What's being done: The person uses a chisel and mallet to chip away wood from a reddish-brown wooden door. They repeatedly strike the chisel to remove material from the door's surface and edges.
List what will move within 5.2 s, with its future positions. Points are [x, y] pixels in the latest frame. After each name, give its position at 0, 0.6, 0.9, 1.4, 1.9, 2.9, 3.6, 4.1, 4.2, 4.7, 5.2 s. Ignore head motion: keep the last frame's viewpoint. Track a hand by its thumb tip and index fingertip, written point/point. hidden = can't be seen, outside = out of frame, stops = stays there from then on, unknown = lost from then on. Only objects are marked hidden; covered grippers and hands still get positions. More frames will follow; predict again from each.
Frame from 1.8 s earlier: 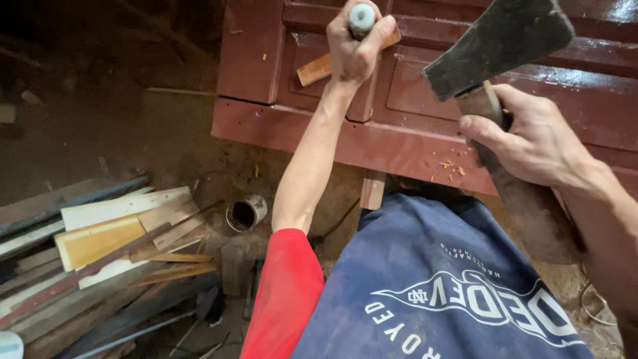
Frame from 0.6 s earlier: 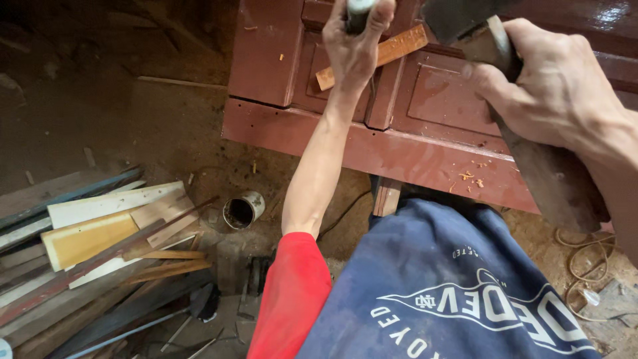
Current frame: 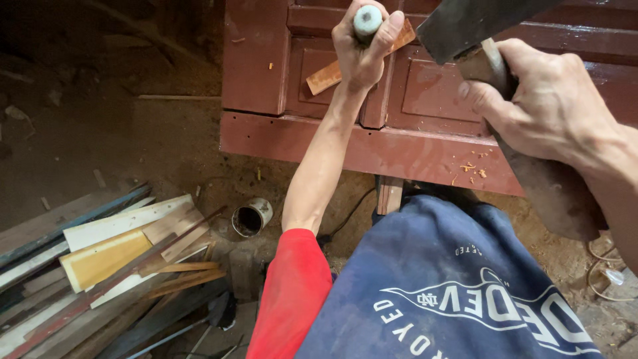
chisel with pale grey-green handle: [367, 22] [380, 38] [309, 47] [291, 110] [176, 59] [159, 40] [185, 44] [193, 49] [192, 49] [201, 55] [177, 56]
hatchet with wooden handle: [503, 95] [482, 70] [490, 97] [476, 148] [414, 135] [218, 82] [250, 103] [225, 101] [213, 97] [185, 92] [242, 93]
left hand: [396, 15]/[388, 26] [409, 32]/[394, 31] [343, 30]/[335, 38] [313, 98]/[304, 107] [196, 54]/[177, 41] [182, 36]/[162, 25] [205, 48]/[202, 48] [213, 54]/[207, 52] [213, 54]/[208, 55] [221, 59]/[215, 62] [194, 59]/[193, 62]
right hand: [472, 89]/[485, 56] [440, 63]/[463, 35] [461, 90]/[476, 71] [450, 140]/[455, 135] [391, 126]/[398, 122] [197, 91]/[211, 66] [226, 101]/[242, 77] [198, 97]/[216, 70] [190, 94]/[204, 66] [157, 87]/[172, 56] [221, 96]/[240, 80]

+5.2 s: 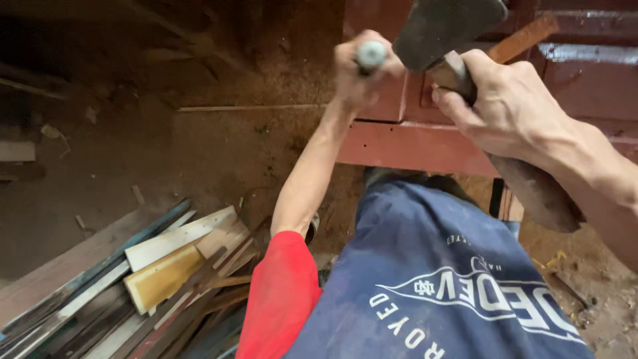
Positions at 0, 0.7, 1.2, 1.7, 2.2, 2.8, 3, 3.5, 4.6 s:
chisel with pale grey-green handle: [370, 57] [350, 107] [365, 107] [374, 109] [368, 109] [409, 118] [426, 117] [461, 26] outside
hatchet with wooden handle: [469, 98] [502, 157] [499, 140] [445, 162] [450, 182] [470, 166] [506, 167] [544, 135] [535, 89]
left hand: [392, 60]/[385, 63] [375, 99]/[368, 105] [388, 97]/[380, 104] [398, 100]/[388, 108] [391, 104]/[385, 109] [431, 106]/[421, 112] [448, 104]/[439, 110] [501, 59]/[502, 57] [510, 13]/[509, 12]
right hand: [443, 100]/[459, 84] [477, 151]/[484, 149] [472, 140]/[472, 127] [444, 175]/[441, 160] [444, 191]/[449, 176] [465, 176]/[462, 170] [492, 164]/[490, 162] [532, 123]/[531, 123] [527, 85]/[518, 93]

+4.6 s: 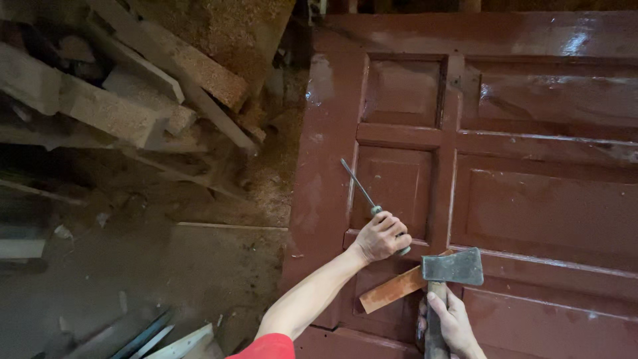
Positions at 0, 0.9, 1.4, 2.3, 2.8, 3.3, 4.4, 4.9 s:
chisel with pale grey-green handle: [376, 209] [363, 272] [208, 265] [205, 160] [264, 174] [323, 35] [347, 23] [357, 33]
hatchet with wooden handle: [439, 299] [429, 314] [346, 278] [335, 248] [352, 215] [362, 213] [360, 130] [380, 134]
left hand: [406, 241]/[404, 241] [390, 292]/[391, 292] [230, 250]/[218, 255] [228, 165]/[216, 159] [292, 181]/[282, 167] [349, 52]/[346, 35] [369, 35]/[370, 22] [383, 48]/[372, 38]
right hand: [430, 295]/[426, 295] [420, 294]/[418, 295] [328, 265]/[339, 260] [323, 237]/[337, 236] [347, 197]/[351, 204] [358, 199]/[363, 203] [344, 102]/[372, 96] [362, 103]/[396, 95]

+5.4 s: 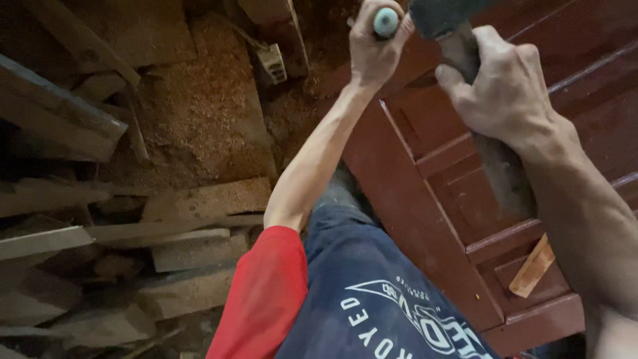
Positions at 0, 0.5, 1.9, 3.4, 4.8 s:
chisel with pale grey-green handle: [385, 23] [386, 34] [444, 80] outside hidden
hatchet with wooden handle: [471, 80] [448, 84] [454, 203] outside outside
left hand: [409, 23]/[396, 23] [415, 26]/[406, 11] [482, 77]/[463, 80] outside unknown
right hand: [444, 74]/[465, 61] [425, 75]/[449, 53] [443, 200]/[451, 197] outside outside

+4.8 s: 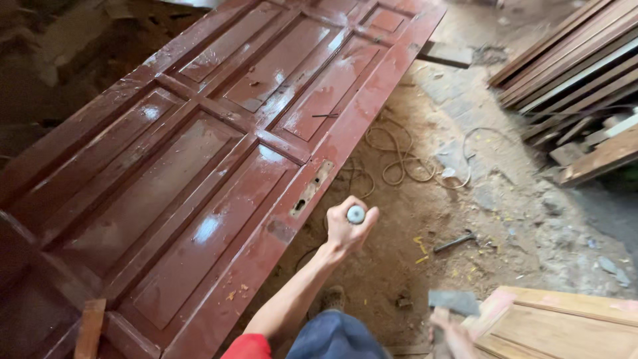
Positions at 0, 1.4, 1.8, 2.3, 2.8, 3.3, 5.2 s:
chisel with pale grey-green handle: [355, 214] outside outside outside outside outside outside
hatchet with wooden handle: [447, 321] [574, 14] outside outside outside outside outside
left hand: [374, 210]/[364, 216] outside outside outside outside outside outside
right hand: [429, 309]/[428, 315] [562, 17]/[561, 22] outside outside outside outside outside

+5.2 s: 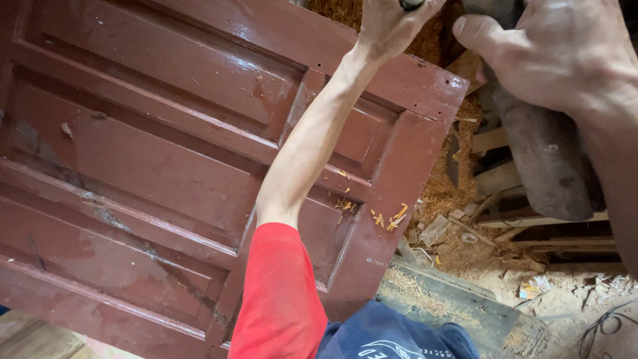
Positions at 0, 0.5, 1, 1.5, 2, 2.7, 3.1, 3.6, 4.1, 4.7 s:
chisel with pale grey-green handle: [411, 3] [411, 9] [411, 15] [406, 9] [378, 8] [393, 10] [381, 123] [384, 203] [347, 213] [295, 279]
hatchet with wooden handle: [513, 80] [530, 95] [537, 106] [540, 97] [524, 88] [465, 92] [479, 193] [478, 240] [435, 203] [442, 249]
right hand: [461, 36]/[487, 27] [485, 60]/[507, 30] [500, 77]/[516, 38] [496, 66]/[522, 30] [475, 54]/[499, 28] [425, 54]/[451, 27] [455, 184]/[456, 180] [459, 237]/[460, 229] [417, 206]/[415, 196] [423, 251]/[421, 235]

